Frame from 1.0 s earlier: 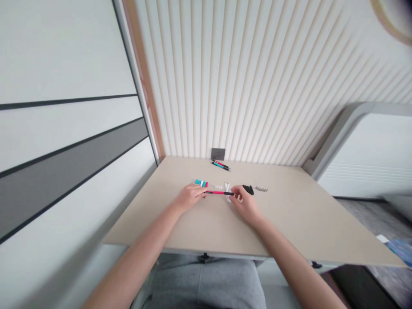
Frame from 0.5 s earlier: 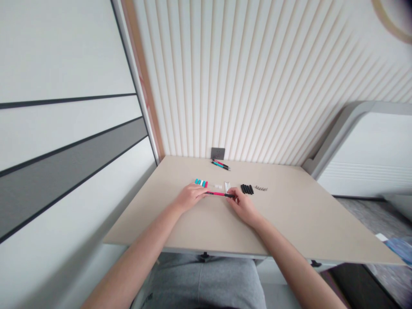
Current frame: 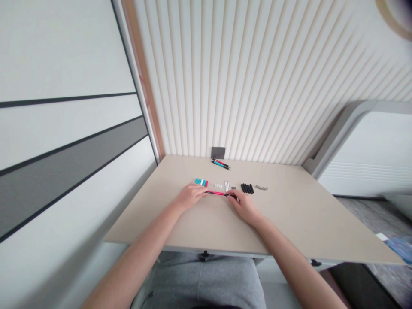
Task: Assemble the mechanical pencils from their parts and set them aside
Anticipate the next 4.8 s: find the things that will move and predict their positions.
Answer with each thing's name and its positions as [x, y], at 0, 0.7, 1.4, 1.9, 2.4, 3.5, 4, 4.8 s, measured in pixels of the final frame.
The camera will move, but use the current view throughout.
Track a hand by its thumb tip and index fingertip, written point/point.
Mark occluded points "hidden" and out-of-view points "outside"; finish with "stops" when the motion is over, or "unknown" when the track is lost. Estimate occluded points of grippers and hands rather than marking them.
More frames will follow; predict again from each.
pink pencil barrel: [215, 193] [209, 182] [187, 176] [202, 176] [214, 193] [214, 196] [214, 194] [187, 180]
black pencil grip section: [232, 196] [239, 190] [238, 192] [239, 192] [242, 194] [231, 204] stops
thin white inner tube: [225, 195] [229, 186] [228, 187] [229, 188] [233, 189] [219, 206] stops
left hand: [207, 195]/[211, 192] [203, 186]/[206, 184] [187, 180]/[190, 180] [196, 181]/[198, 179] [206, 193]/[210, 191] [209, 193]/[210, 188] [209, 192]/[210, 188] [186, 185]/[186, 184]
right hand: [230, 197]/[225, 195] [237, 192]/[233, 189] [235, 194]/[231, 193] [236, 194]/[233, 192] [242, 196]/[240, 195] [223, 202]/[221, 201] [222, 204]/[221, 205] [224, 202]/[221, 205]

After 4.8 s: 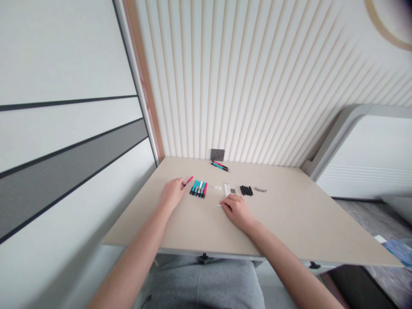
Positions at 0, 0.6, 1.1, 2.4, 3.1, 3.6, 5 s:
black pencil grip section: [229, 207] [232, 206] [232, 206] [232, 206] [216, 199] [206, 195] [211, 201]
thin white inner tube: [220, 205] [222, 206] [222, 206] [222, 206] [222, 207] [212, 186] [231, 180]
left hand: [186, 187]/[186, 186] [189, 188]/[184, 190] [190, 188]/[192, 186] [191, 189]/[193, 189] [197, 188]/[201, 187] [209, 197]/[211, 192] [212, 204]/[215, 202]
right hand: [223, 204]/[221, 207] [230, 196]/[225, 194] [225, 187]/[222, 188] [227, 191]/[223, 186] [229, 206]/[228, 208] [211, 191]/[210, 192] [228, 184]/[226, 186]

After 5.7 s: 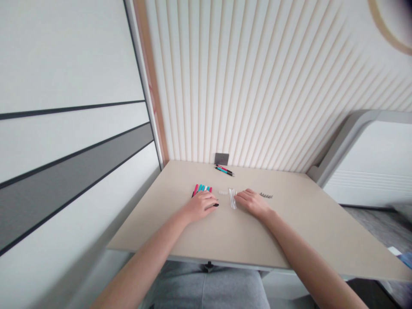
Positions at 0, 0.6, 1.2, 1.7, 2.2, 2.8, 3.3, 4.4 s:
right hand: [239, 201]/[234, 201] [240, 203]/[234, 202] [235, 204]/[228, 199] [225, 211]/[222, 211] [247, 195]/[245, 197] [244, 197]/[242, 195] [245, 198]/[243, 199] [235, 204]/[232, 198]

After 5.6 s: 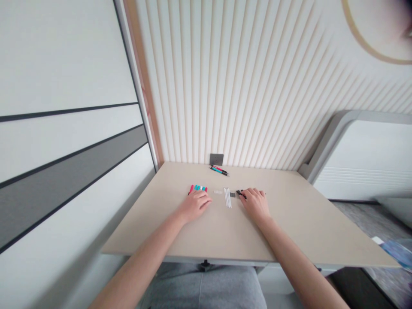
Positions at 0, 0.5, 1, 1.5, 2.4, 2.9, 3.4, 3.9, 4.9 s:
left hand: [209, 202]/[212, 203] [210, 203]/[211, 204] [210, 203]/[211, 205] [209, 203]/[211, 205] [210, 204]/[212, 205] [210, 204]/[212, 206] [210, 204]/[212, 206] [210, 204]/[211, 206] [194, 190]/[195, 185]
right hand: [242, 195]/[243, 196] [238, 200]/[238, 194] [239, 199]/[238, 195] [241, 198]/[239, 197] [241, 196]/[239, 193] [240, 195]/[237, 193] [250, 194]/[246, 192] [236, 195]/[235, 194] [228, 176]/[227, 177]

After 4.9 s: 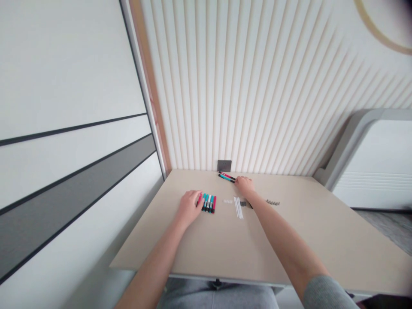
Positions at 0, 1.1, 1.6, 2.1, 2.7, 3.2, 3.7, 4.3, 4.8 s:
teal pencil barrel: [225, 178] [230, 189] [221, 203] [223, 204] [222, 205] [224, 201] stops
black pencil grip section: [233, 181] [243, 192] [233, 202] [235, 203] [234, 203] [236, 200] stops
small metal pencil tip: hidden hidden hidden hidden hidden [242, 199] [242, 199] [251, 190] [285, 199]
left hand: [203, 199]/[204, 193] [214, 211]/[218, 202] [216, 207]/[218, 199] [217, 209]/[216, 208] [216, 208]/[215, 209] [214, 204]/[214, 202] stops
right hand: [237, 182]/[236, 183] [249, 194]/[243, 192] [239, 202]/[234, 200] [242, 200]/[240, 208] [241, 201]/[239, 210] [242, 200]/[240, 199] [242, 202]/[239, 199] [253, 194]/[250, 192] [288, 201]/[284, 201]

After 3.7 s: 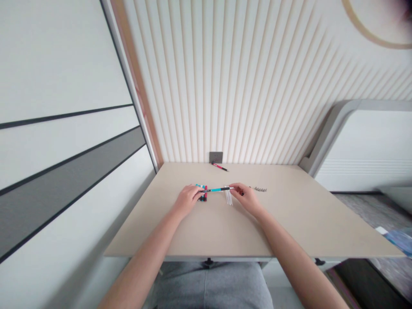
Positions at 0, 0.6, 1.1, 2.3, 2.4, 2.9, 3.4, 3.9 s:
black pencil grip section: [225, 189] [225, 189] [225, 188] [227, 196] [224, 196] [225, 195] [227, 194] [228, 197]
small metal pencil tip: [232, 188] [240, 179] [272, 186] hidden hidden hidden hidden hidden
right hand: [231, 190]/[229, 188] [242, 182]/[239, 181] [274, 188]/[271, 188] [229, 194]/[231, 205] [226, 194]/[230, 204] [228, 197]/[227, 199] [225, 199]/[223, 194] [225, 200]/[223, 196]

